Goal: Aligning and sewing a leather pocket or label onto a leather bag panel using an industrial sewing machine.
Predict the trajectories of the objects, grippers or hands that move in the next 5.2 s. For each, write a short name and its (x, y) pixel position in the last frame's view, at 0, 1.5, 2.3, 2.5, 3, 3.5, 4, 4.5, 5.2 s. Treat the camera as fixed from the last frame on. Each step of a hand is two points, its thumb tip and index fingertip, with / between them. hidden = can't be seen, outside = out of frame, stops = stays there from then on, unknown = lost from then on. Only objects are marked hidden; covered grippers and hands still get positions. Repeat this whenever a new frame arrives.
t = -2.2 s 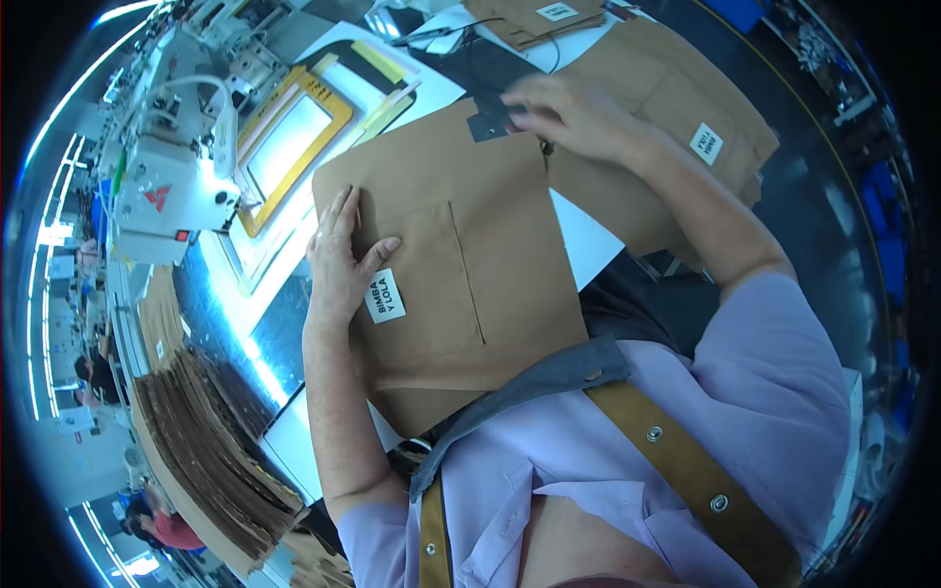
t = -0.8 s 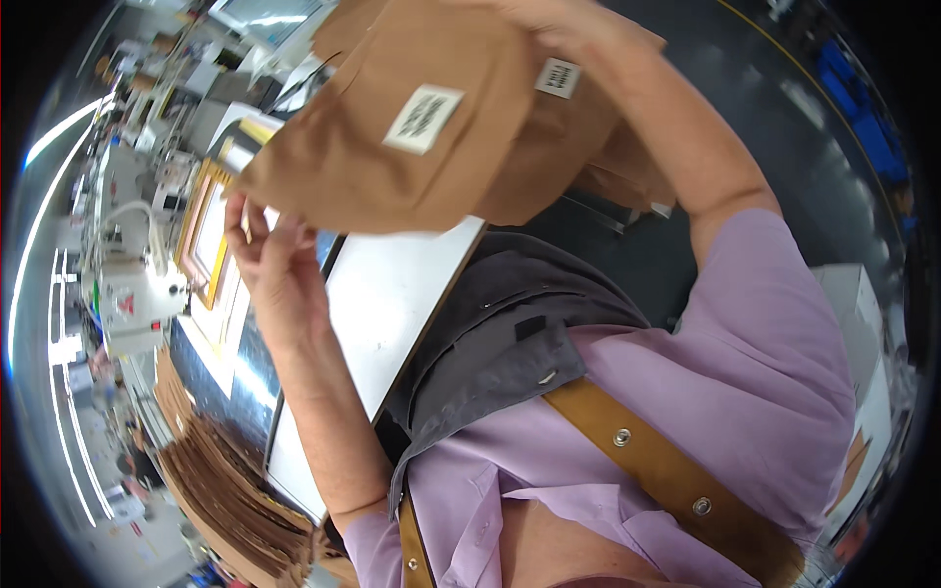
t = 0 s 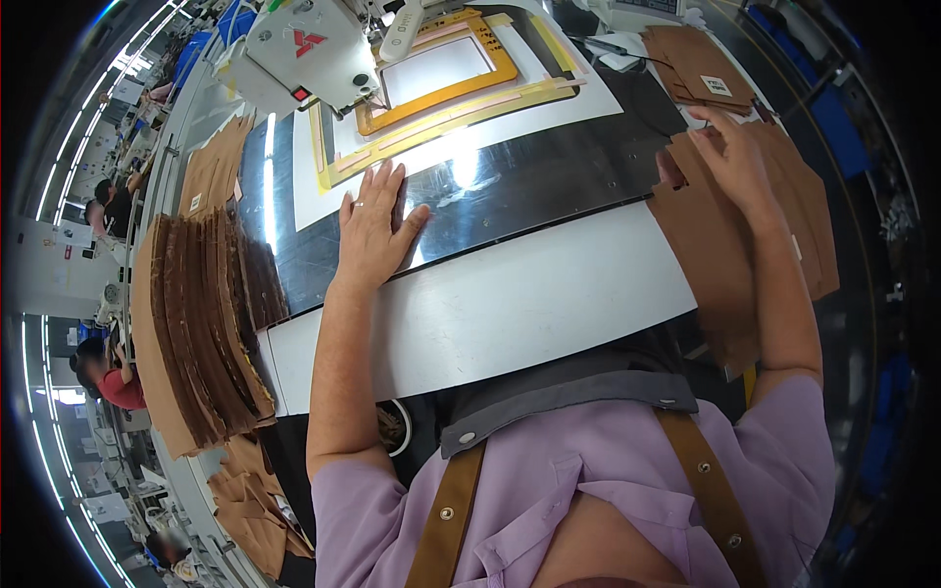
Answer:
brown bag panel with sewn pocket: (735, 235) (710, 205) stops
left hand: (428, 213)/(402, 172) (424, 162)/(399, 130) (425, 161)/(402, 126) (423, 158)/(401, 124) (426, 154)/(402, 123) (429, 155)/(407, 123) (409, 171)/(382, 138) (397, 182)/(377, 149) (409, 178)/(387, 149)
right hand: (698, 130)/(698, 109) (636, 4)/outside outside outside outside outside outside outside outside

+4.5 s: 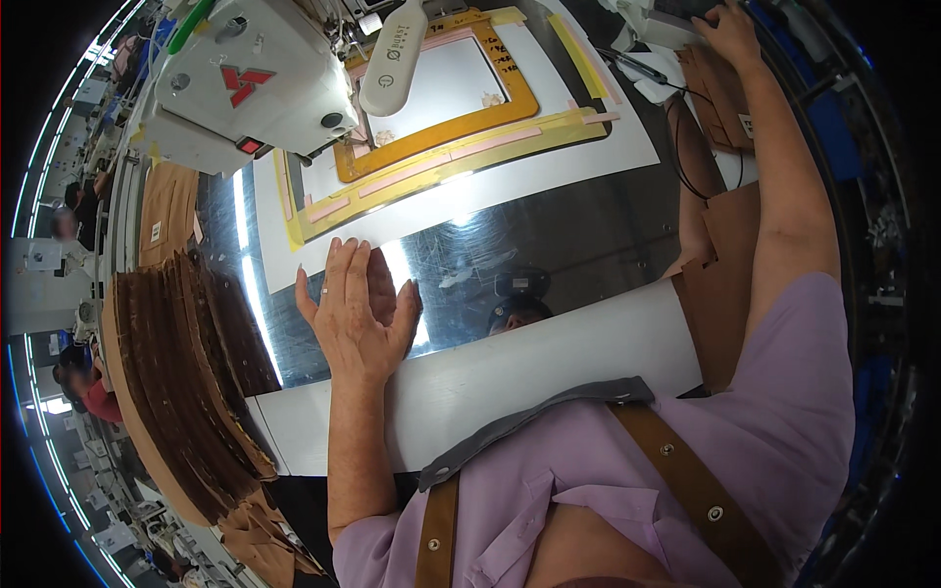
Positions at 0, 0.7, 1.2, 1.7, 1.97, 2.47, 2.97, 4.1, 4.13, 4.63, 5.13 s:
corded thread-burning iron: (641, 68) (641, 68) (641, 65) (649, 72) (653, 66) (769, 87) (783, 163) stops
left hand: (398, 289)/(366, 245) (413, 286)/(380, 243) (423, 291)/(393, 252) (427, 301)/(397, 263) (440, 299)/(408, 261) (444, 301)/(413, 262) (443, 301)/(409, 263) (454, 261)/(436, 234) (443, 255)/(427, 230) (432, 268)/(388, 215) (428, 227)/(370, 174)
right hand: (700, 25)/(715, 23) (715, 25)/(724, 21) (692, 84)/(697, 74) (724, 117)/(728, 110) (705, 98)/(709, 75) (797, 123)/(800, 119) (748, 104)/(749, 98) (492, 265)/(489, 246) (487, 266)/(482, 244) (488, 255)/(485, 181) (476, 209)/(477, 134)

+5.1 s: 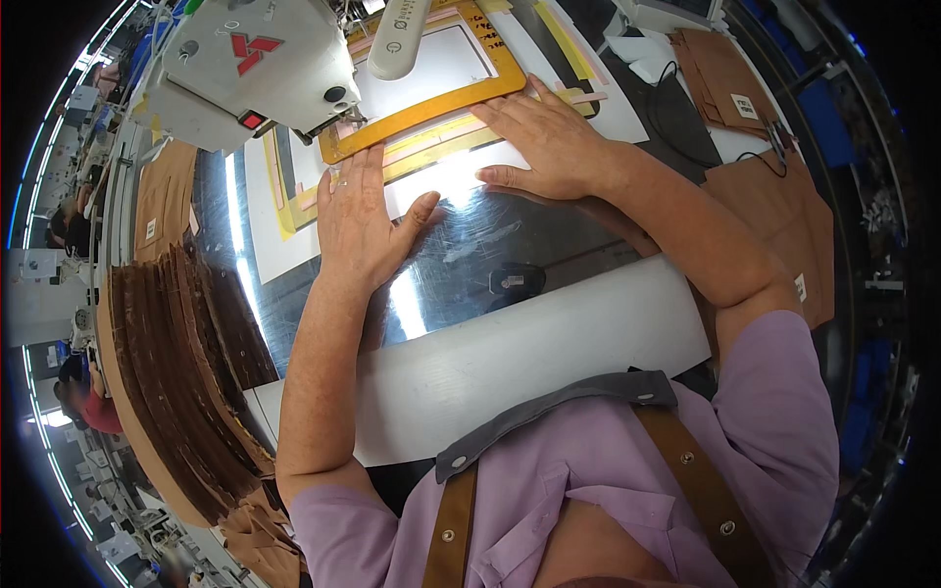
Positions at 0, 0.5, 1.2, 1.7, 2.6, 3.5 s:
plain brown bag panel: (125, 404) (125, 404) (125, 404) (158, 489) (453, 527) (416, 475)
left hand: (433, 193)/(372, 145) (429, 178)/(371, 142) (263, 340)/(209, 316) (138, 456)/(132, 450) (511, 522)/(486, 485) (346, 421)/(321, 401)
right hand: (480, 175)/(479, 105) (475, 166)/(479, 99) (488, 198)/(531, 121) (546, 204)/(575, 143) (579, 440)/(517, 420) (620, 306)/(621, 267)

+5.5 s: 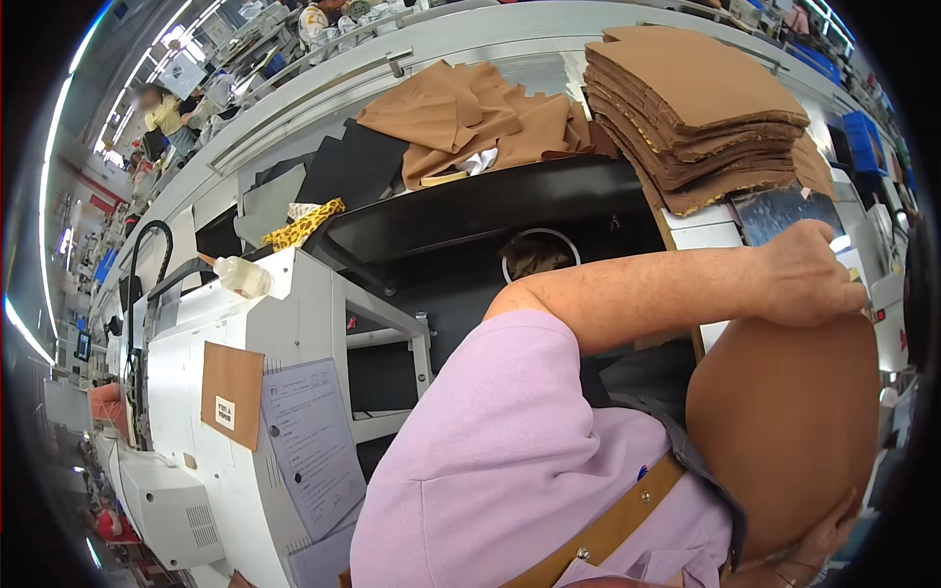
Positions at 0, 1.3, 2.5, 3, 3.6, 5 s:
plain brown bag panel: (787, 419) (792, 407) (838, 390) (848, 382) (848, 355) (847, 381)
left hand: (830, 305)/(830, 300) (853, 325)/(851, 316) (850, 310)/(853, 302) (854, 330)/(861, 307) (843, 312)/(851, 294) (839, 329)/(849, 320)

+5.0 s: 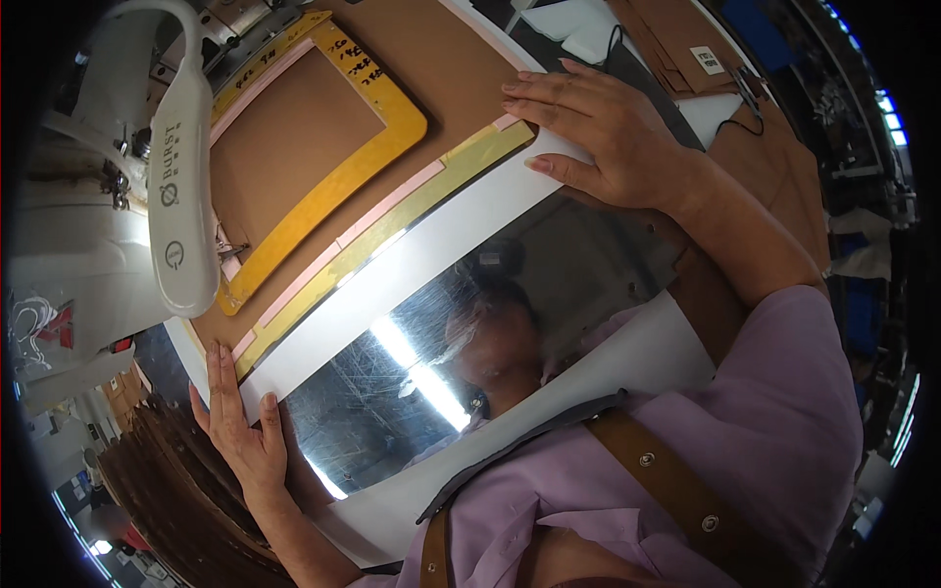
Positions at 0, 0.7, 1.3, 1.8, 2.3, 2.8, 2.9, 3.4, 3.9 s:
plain brown bag panel: (338, 154) (321, 169) (336, 150) (348, 127) (339, 159) (329, 210) stops
brown pocket piece with white label: (684, 41) (684, 41) (684, 41) (710, 34) outside (512, 376) (509, 369) (486, 336) (405, 172)
left hand: (266, 385)/(227, 345) (258, 402)/(220, 365) (274, 427)/(235, 396) (277, 458)/(254, 439) (317, 492)/(294, 474) (496, 473)/(449, 430) (484, 493)/(442, 458) (382, 463)/(375, 443) (175, 298)/(173, 291)
right hand: (538, 162)/(517, 108) (542, 174)/(517, 123) (615, 176)/(600, 132) (776, 122)/(779, 110) (866, 123)/(856, 114) (577, 501)/(579, 474) (581, 481)/(578, 452) (530, 435)/(529, 387) (310, 160)/(331, 141)

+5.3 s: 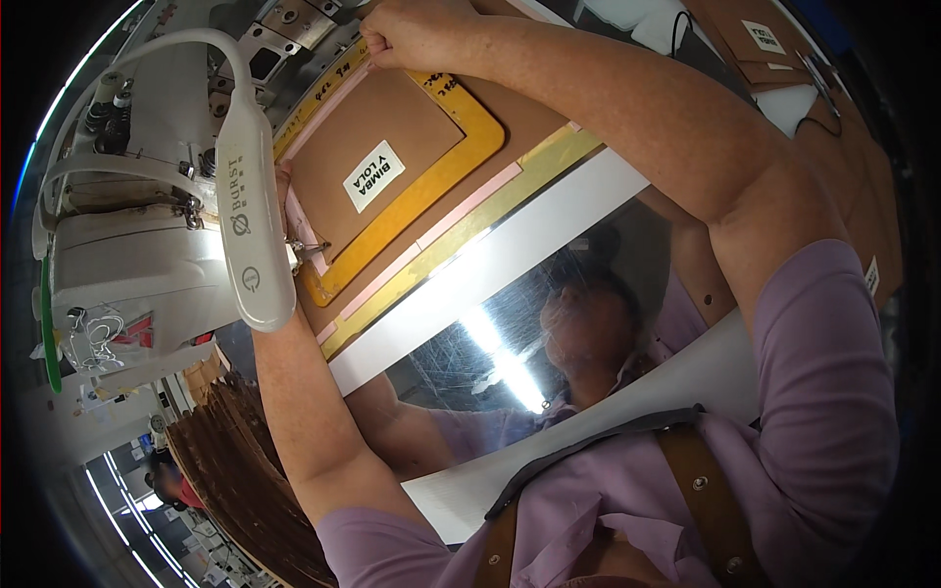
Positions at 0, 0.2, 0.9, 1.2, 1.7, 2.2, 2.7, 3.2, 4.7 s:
brown pocket piece with white label: (370, 154) (366, 159) (378, 155) (366, 169) (337, 253) (334, 272) (334, 269) (341, 252) (313, 230)
left hand: (275, 171)/(270, 171) (280, 178)/(273, 178) (307, 197)/(296, 168) (298, 209)/(285, 179) (301, 281)/(291, 252) (327, 343)/(308, 315) (331, 340)/(311, 308) (334, 325)/(313, 298) (399, 318)/(336, 285)
right hand: (381, 65)/(396, 57) (378, 67)/(390, 56) (400, 74)/(403, 65) (370, 113)/(367, 103) (293, 246)/(287, 227) (303, 272)/(285, 239) (302, 271)/(294, 235) (315, 256)/(278, 206) (316, 249)/(278, 203)

